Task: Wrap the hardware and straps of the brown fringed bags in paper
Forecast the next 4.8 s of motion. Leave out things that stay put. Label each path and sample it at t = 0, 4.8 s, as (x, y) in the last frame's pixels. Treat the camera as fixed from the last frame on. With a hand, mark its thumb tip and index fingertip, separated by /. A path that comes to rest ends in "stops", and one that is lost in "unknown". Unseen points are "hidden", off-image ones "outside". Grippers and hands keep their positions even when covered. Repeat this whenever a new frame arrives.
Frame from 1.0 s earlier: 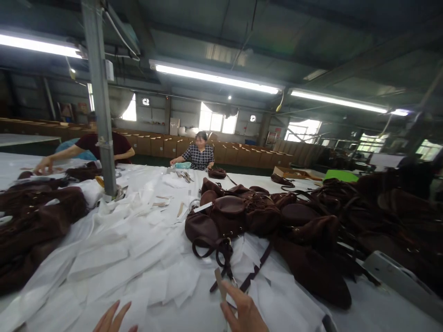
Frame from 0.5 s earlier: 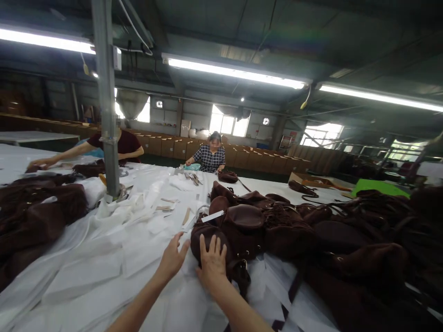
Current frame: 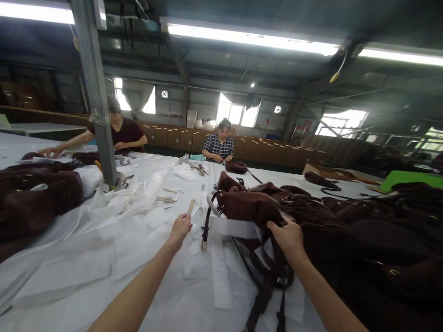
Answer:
brown fringed bag: (251, 210) outside

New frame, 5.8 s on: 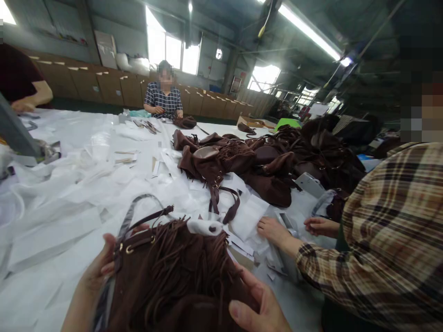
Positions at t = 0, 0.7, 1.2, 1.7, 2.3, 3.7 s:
brown fringed bag: (176, 284) (199, 317) outside outside outside outside
left hand: (118, 230)/(139, 236) (150, 231)/(157, 233) (154, 284)/(150, 275) (188, 286)/(173, 283) unknown
right hand: (233, 304)/(218, 257) outside/(231, 305) outside/(244, 330) outside/(264, 331) (230, 274)/(221, 260) (232, 278)/(229, 294)

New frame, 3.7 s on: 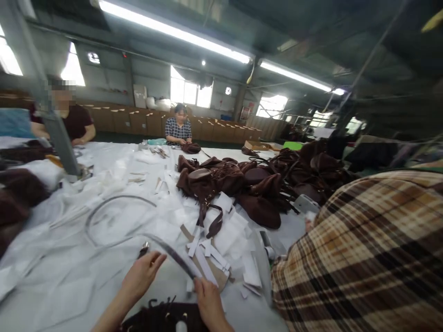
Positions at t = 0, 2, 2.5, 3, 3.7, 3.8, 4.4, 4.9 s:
brown fringed bag: (166, 320) hidden outside outside outside outside outside outside
small white wrapping paper: hidden hidden hidden (249, 283) (160, 270) (157, 275) (156, 290) (158, 300)
right hand: (194, 274)/(191, 290) (245, 265)/(239, 266) (245, 276)/(243, 281) (245, 264)/(247, 270) (160, 269)/(159, 265) (156, 275)/(153, 280) (164, 275)/(161, 290) (163, 284)/(160, 304)

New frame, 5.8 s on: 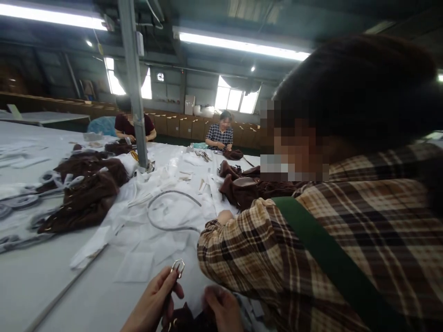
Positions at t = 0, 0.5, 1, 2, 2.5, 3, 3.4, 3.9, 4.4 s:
brown fringed bag: (186, 321) outside (195, 323) (176, 292) (172, 300) (168, 309) outside outside outside
small white wrapping paper: (202, 297) (205, 304) (203, 295) hidden hidden (193, 304) (184, 313) (184, 329) (204, 325)
left hand: (179, 269)/(182, 277) (184, 284)/(182, 298) (194, 290)/(189, 300) (191, 290)/(186, 301) unknown
right hand: (206, 287)/(207, 301) (205, 293)/(199, 303) (202, 291)/(197, 301) unknown

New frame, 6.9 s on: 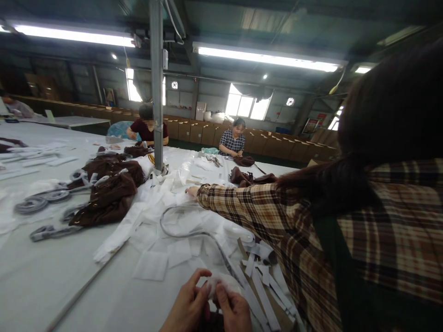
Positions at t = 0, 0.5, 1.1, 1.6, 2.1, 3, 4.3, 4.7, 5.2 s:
brown fringed bag: (213, 322) outside outside outside outside (200, 321) outside outside outside
small white wrapping paper: (217, 284) (218, 273) (214, 273) (217, 267) (216, 266) hidden (203, 282) (202, 280) (204, 286)
left hand: (212, 281)/(213, 279) (216, 277)/(212, 278) (212, 267)/(213, 276) (215, 267)/(214, 276) (208, 280)/(211, 273) (207, 287)/(208, 289) (200, 282)/(202, 281) (201, 287)/(201, 291) (204, 287)/(203, 288)
right hand: (217, 284)/(212, 302) (216, 272)/(214, 276) (217, 281)/(214, 275) (222, 275)/(217, 273) (225, 276)/(219, 272) unknown

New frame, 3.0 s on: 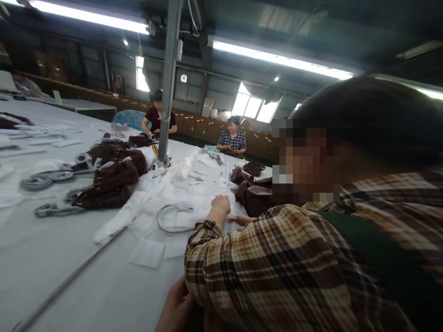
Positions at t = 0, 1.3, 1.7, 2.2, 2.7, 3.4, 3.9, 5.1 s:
brown fringed bag: (194, 320) outside outside outside outside outside outside outside
small white wrapping paper: hidden (199, 280) (198, 279) (200, 284) (205, 287) (209, 292) (213, 295) (213, 294)
left hand: (203, 286)/(204, 288) (196, 280)/(197, 279) (197, 285)/(197, 289) (200, 286)/(198, 286) (202, 280)/(202, 289) (212, 288)/(213, 291) (211, 283)/(211, 293) (211, 284)/(206, 276)

